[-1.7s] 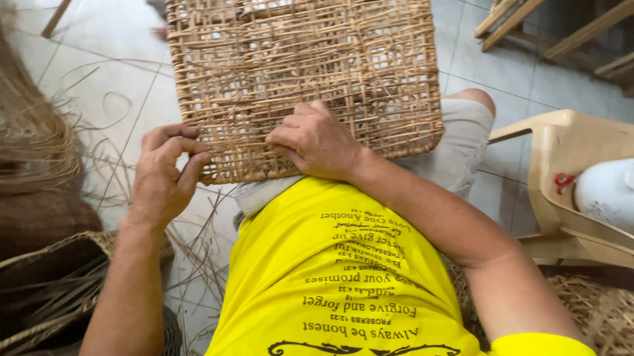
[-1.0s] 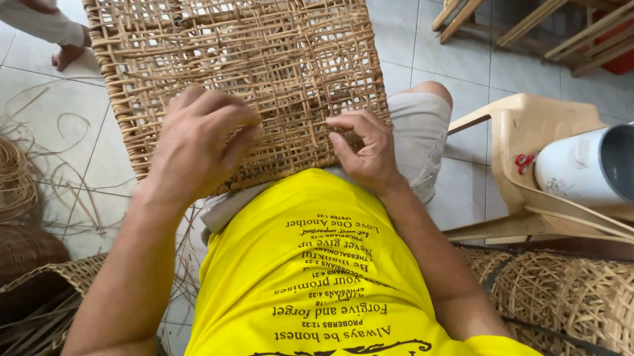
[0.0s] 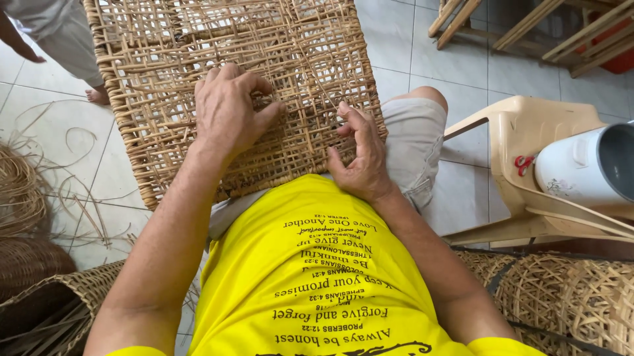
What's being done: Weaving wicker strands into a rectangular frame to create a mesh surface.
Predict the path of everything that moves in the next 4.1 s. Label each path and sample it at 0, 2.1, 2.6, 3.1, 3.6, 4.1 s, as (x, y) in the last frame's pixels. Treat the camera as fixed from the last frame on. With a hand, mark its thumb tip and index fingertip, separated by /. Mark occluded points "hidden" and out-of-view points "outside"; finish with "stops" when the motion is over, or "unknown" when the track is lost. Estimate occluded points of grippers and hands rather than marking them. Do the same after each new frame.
long thin wicker strand: hidden (285, 47) (381, 153) (487, 235) (528, 263) (611, 199)
right hand: (332, 150)/(344, 107) (344, 104)/(303, 129) (314, 126)/(300, 117) (310, 140)/(297, 126) (307, 124)/(293, 116) (316, 115)/(301, 113)

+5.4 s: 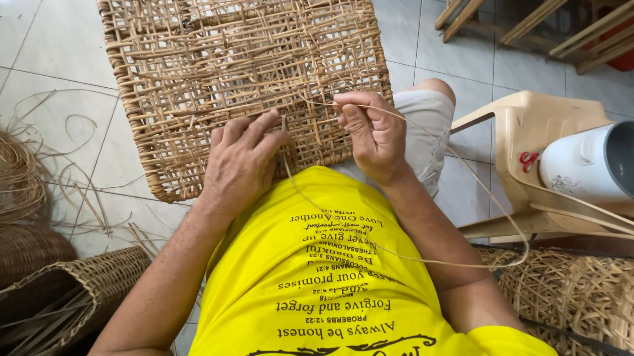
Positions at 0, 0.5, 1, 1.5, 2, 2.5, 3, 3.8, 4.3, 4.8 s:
long thin wicker strand: (515, 261) (487, 235) (495, 223) (524, 203) (574, 113) (488, 180) (443, 264) (402, 290) (363, 306) (357, 311)
left hand: (269, 146)/(285, 136) (273, 152)/(288, 134) (276, 155)/(292, 137) (289, 156)/(292, 145) (283, 125)/(288, 123) (295, 159)/(296, 153) (275, 115)/(274, 111) (274, 116)/(275, 105) (273, 109)/(275, 97) (271, 98)/(267, 93)
right hand: (349, 105)/(336, 101) (320, 112)/(308, 110) (319, 99)/(305, 101) (329, 86)/(314, 89) (323, 96)/(311, 96) (314, 87)/(301, 96) (313, 129)/(301, 126) (310, 145)/(299, 144) (305, 145)/(295, 145) (302, 142)/(291, 138)

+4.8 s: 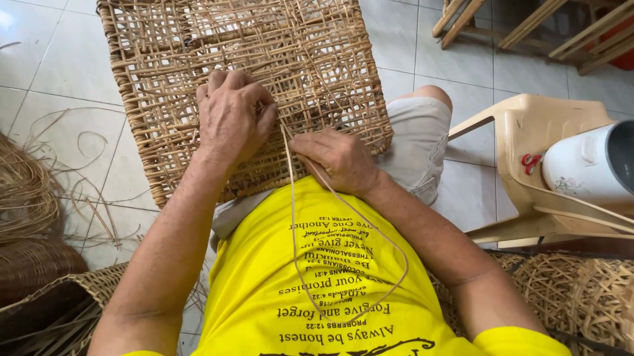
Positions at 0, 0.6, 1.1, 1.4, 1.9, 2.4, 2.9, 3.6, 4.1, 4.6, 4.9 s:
long thin wicker strand: (357, 316) (361, 306) (368, 305) (367, 309) (367, 303) (375, 305) (365, 304) (347, 311) (346, 305) (359, 302) (370, 297)
left hand: (268, 110)/(264, 106) (274, 106)/(265, 100) (276, 108)/(271, 101) (277, 108)/(269, 102) (277, 105)/(266, 101) (279, 105)/(271, 101) (282, 106)/(269, 102) (276, 106)/(271, 103) stops
right hand: (298, 151)/(288, 147) (302, 153)/(292, 144) (314, 152)/(294, 144) (312, 152)/(295, 146) (314, 151)/(295, 145) (313, 150)/(296, 143) (303, 148)/(292, 142) (301, 148)/(286, 144) (296, 145)/(287, 143) (298, 142)/(289, 142) (300, 135)/(294, 134)

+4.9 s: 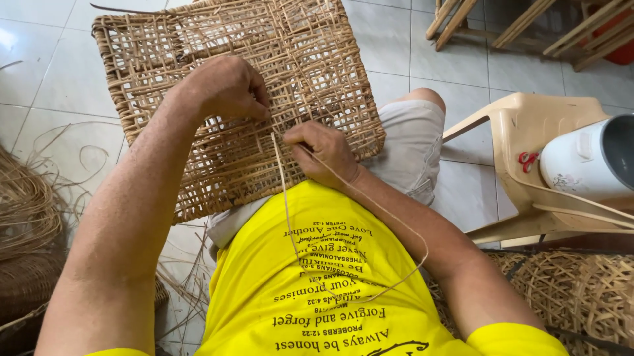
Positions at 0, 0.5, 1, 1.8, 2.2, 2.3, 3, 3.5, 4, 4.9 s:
long thin wicker strand: (369, 300) (361, 301) (365, 308) (354, 314) (341, 309) (337, 309) (341, 310) (327, 285) (293, 252) (337, 242)
left hand: (267, 115)/(266, 110) (263, 106)/(263, 108) (259, 109)/(258, 110) (268, 115)/(264, 110) (266, 109)/(263, 108) (266, 110)/(264, 107) (259, 101)/(251, 110) (253, 62)/(247, 76) outside (287, 188)/(294, 180)
right hand: (293, 141)/(287, 141) (292, 147)/(286, 150) (288, 150)/(286, 151) (284, 144)/(290, 148) (281, 142)/(290, 150) (282, 144)/(286, 150) (282, 145)/(286, 150) (280, 142)/(281, 136) (278, 141)/(280, 132) (274, 142)/(273, 133)

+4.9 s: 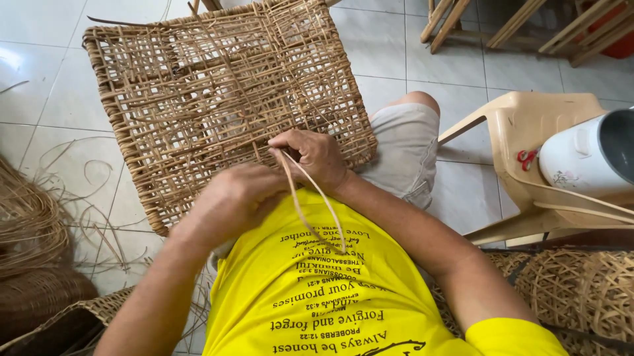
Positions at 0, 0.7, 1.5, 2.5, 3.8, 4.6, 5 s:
long thin wicker strand: (335, 247) (335, 257) (326, 251) (240, 53) (237, 36) (219, 165) (230, 165)
left hand: (284, 195)/(290, 187) (244, 73)/(238, 77) (253, 45)/(257, 47) outside/(229, 1) outside/(237, 13) (255, 72)/(252, 69) (260, 67)/(254, 69)
right hand: (270, 150)/(268, 142) (272, 148)/(270, 146) (270, 149)/(267, 139) (272, 145)/(269, 125) (284, 139)/(275, 127) (275, 152)/(269, 145) (275, 149)/(273, 143)

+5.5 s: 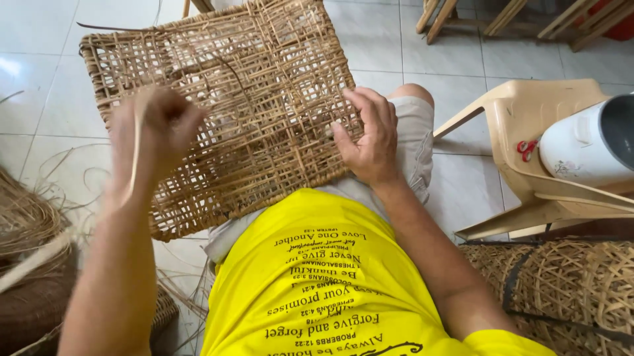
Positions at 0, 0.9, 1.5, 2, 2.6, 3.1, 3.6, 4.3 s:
rectangular woven wicker frame: (226, 117) (194, 129) (200, 121) (193, 105) (246, 104) (220, 121) (232, 153) (227, 145)
long thin wicker strand: (137, 148) (125, 172) (117, 124) (117, 93) (134, 5) outside (187, 17) (168, 32)
left hand: (210, 114)/(200, 114) (265, 207)/(248, 160) (213, 129)/(197, 98) (215, 69)/(204, 43) (240, 42)/outside (213, 25)/(223, 8) (225, 58)/(231, 56) (228, 87)/(229, 93)
right hand: (334, 124)/(345, 93) (324, 142)/(343, 102) (325, 139)/(348, 94) (408, 133)/(424, 107) (421, 190)/(416, 189) (412, 174)/(406, 175) (329, 141)/(345, 104) (259, 187)/(245, 158)

